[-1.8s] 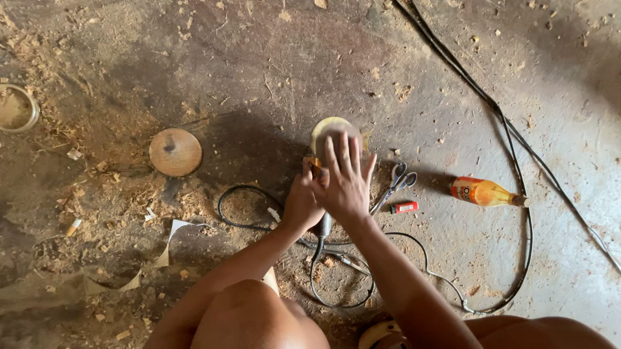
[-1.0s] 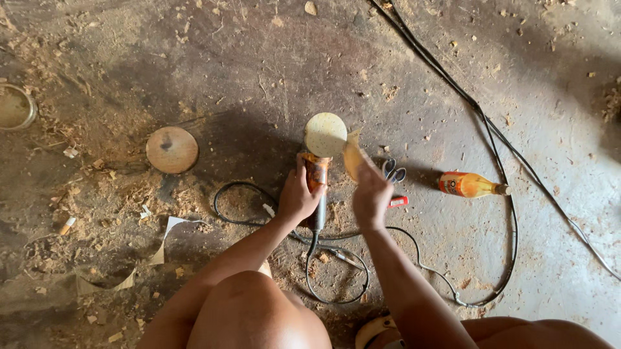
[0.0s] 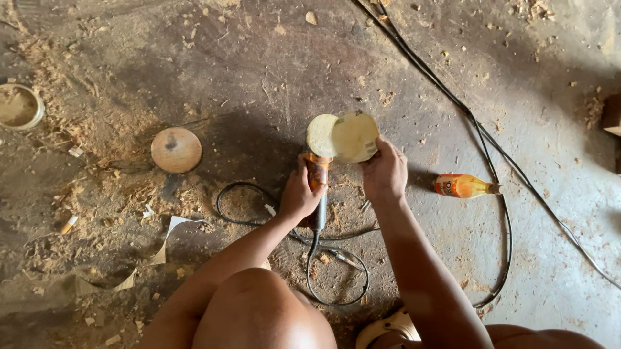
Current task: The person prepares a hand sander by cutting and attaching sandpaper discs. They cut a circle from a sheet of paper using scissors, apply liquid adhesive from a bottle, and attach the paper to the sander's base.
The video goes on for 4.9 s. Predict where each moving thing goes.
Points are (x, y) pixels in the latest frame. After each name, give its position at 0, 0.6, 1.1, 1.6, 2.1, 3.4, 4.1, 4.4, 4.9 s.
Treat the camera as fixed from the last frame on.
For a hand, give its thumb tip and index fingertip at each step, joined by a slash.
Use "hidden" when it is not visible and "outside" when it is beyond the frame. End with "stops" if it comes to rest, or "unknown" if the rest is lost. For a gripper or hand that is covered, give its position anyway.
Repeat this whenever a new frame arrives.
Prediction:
round sandpaper disc: (355, 137) (326, 133) (337, 141) (325, 134) (308, 142) (337, 70) (323, 51) stops
left hand: (323, 185)/(297, 155) (324, 184)/(298, 156) (322, 181)/(296, 151) (322, 185)/(295, 153) (316, 178)/(313, 168) (317, 185)/(291, 152) (318, 184)/(290, 151) (317, 181)/(288, 152) (304, 183)/(283, 143)
right hand: (384, 137)/(372, 138) (305, 149)/(327, 125) (345, 147)/(338, 141) (325, 152)/(321, 139) (293, 158)/(303, 134) (378, 72)/(355, 70) (347, 150)/(343, 152) (383, 178)/(378, 182) (381, 195)/(386, 192)

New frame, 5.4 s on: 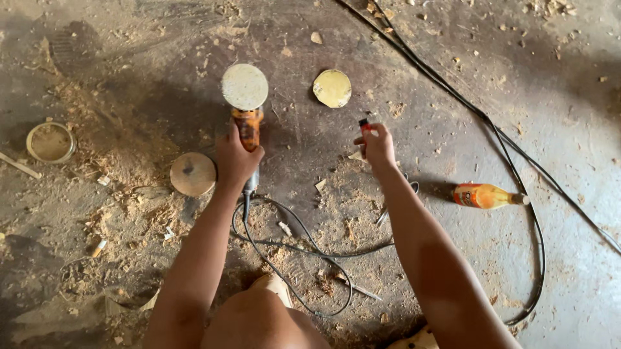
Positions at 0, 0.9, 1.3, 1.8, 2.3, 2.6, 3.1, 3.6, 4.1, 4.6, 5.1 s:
orange angle grinder sander: (248, 132) (244, 110) (250, 117) (295, 119) (286, 154) (293, 162) (293, 162) (284, 150) (278, 148) (275, 143) (264, 151)
red lighter: (365, 132) (368, 116) (387, 183) (375, 212) (375, 209) (370, 209) (380, 215) stops
left hand: (260, 149)/(233, 118) (256, 151)/(223, 134) (262, 150)/(258, 148) (294, 150)/(272, 132) (284, 173)/(278, 169) (271, 193)/(254, 193) (264, 239)/(246, 233) (280, 197)/(251, 193) (282, 190)/(251, 190) (284, 185)/(256, 189) (275, 175)/(254, 171)
right hand: (366, 133)/(362, 131) (378, 99)/(368, 123) (399, 165)/(382, 177) (384, 196)/(369, 211) (366, 207)/(368, 214) (362, 214)/(369, 212) (399, 206)/(408, 204) (411, 250)/(419, 243) (414, 244)/(416, 236) (406, 241)/(420, 241) (397, 241)/(406, 240)

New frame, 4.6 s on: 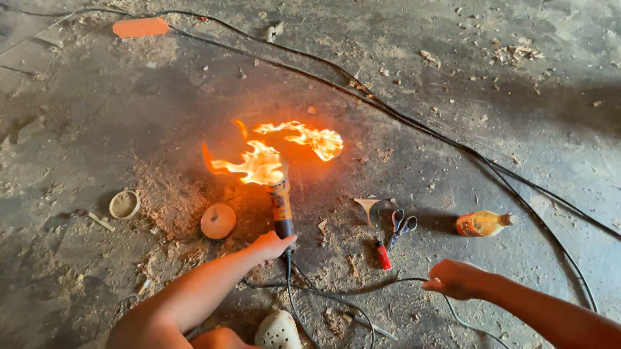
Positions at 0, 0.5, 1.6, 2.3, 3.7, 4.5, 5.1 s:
orange angle grinder sander: (280, 202) (276, 210) (283, 204) (274, 198) (324, 239) stops
dark-handled scissors: (398, 230) (398, 230) (398, 230) (398, 230) (397, 233) (362, 190) (344, 168)
left hand: (296, 238)/(276, 247) (291, 232)/(275, 232) (294, 231)/(281, 230) (294, 228)/(283, 227) (321, 246)/(310, 242) (288, 234)/(291, 232) (285, 231)/(290, 231)
right hand: (428, 285)/(447, 286) (424, 289)/(438, 289) (419, 296)/(432, 297) unknown

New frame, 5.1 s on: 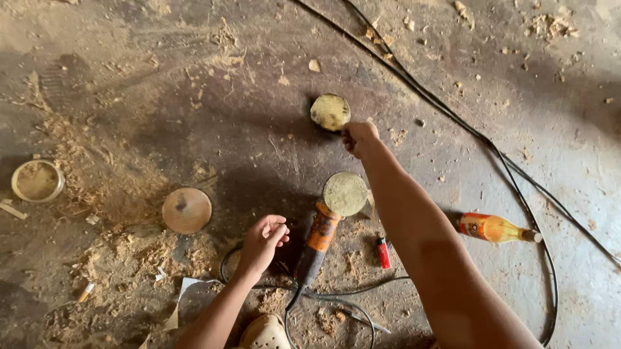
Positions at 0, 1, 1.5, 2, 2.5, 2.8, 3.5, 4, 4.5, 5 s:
round sandpaper disc: (330, 112) (370, 234) (352, 235) (360, 227) (362, 199) (359, 197) (358, 198) (373, 202) (392, 208) (392, 208)
dark-handled scissors: (340, 134) (419, 232) stops
left hand: (283, 226)/(286, 223) (325, 231)/(326, 231) (320, 228)/(320, 223) (329, 217)/(329, 213) (331, 184)/(328, 181) (329, 182)/(327, 178) (329, 183)/(327, 179) (397, 178)/(390, 140) (398, 166)/(375, 122) (392, 192)/(380, 150)
right hand: (342, 125)/(344, 129) (390, 244)/(393, 246) (393, 242)/(386, 246) (373, 226)/(373, 219) (374, 200)/(377, 194) (372, 199)/(374, 194) (371, 200)/(374, 194) (410, 200)/(397, 212) (403, 216)/(392, 223) (397, 232)/(395, 237)

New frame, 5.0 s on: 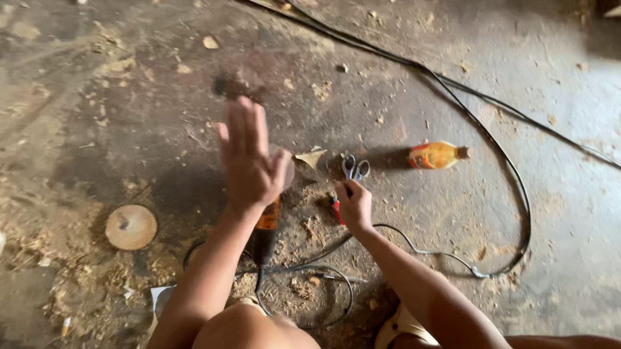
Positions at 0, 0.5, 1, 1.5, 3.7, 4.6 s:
orange angle grinder sander: (269, 212) (277, 215) (291, 225) (251, 270) (309, 288) (257, 289)
round sandpaper disc: (279, 170) (279, 173) (241, 190) (181, 249) (246, 265) (187, 269)
left hand: (291, 147)/(262, 109) (293, 224)/(263, 210) (240, 234)/(253, 236) (132, 218)/(174, 180) (192, 236)/(212, 189) (119, 239)/(164, 198)
right hand: (338, 184)/(339, 189) (306, 197)/(306, 208) (290, 228)/(276, 208) (251, 278)/(242, 253) (297, 323)/(297, 298) (258, 309)/(247, 282)

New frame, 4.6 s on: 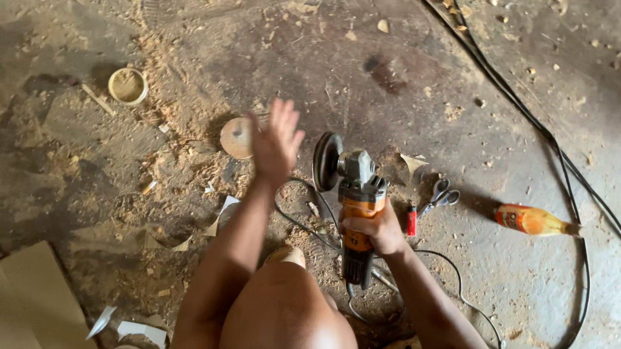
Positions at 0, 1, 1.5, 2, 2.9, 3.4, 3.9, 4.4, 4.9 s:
orange angle grinder sander: (361, 209) (357, 210) (361, 199) (365, 203) (364, 200) (352, 202) (348, 207) (359, 204) (368, 206)
round sandpaper disc: (321, 162) (317, 167) (321, 150) (324, 154) (325, 149) (318, 151) (309, 161) (322, 155) (333, 152)
left hand: (270, 109)/(302, 100) (304, 134)/(333, 111) (285, 115)/(313, 85) (261, 103)/(304, 89) (282, 107)/(303, 102) (275, 114)/(318, 98) (299, 120)/(348, 110) (285, 117)/(308, 92) (262, 108)/(300, 89)
right hand: (347, 226)/(344, 201) (346, 224)/(341, 205) (345, 214)/(345, 191) (351, 218)/(348, 194) (352, 214)/(348, 191) (336, 215)/(336, 191) (332, 224)/(330, 199) (346, 218)/(344, 198) (350, 218)/(350, 195)

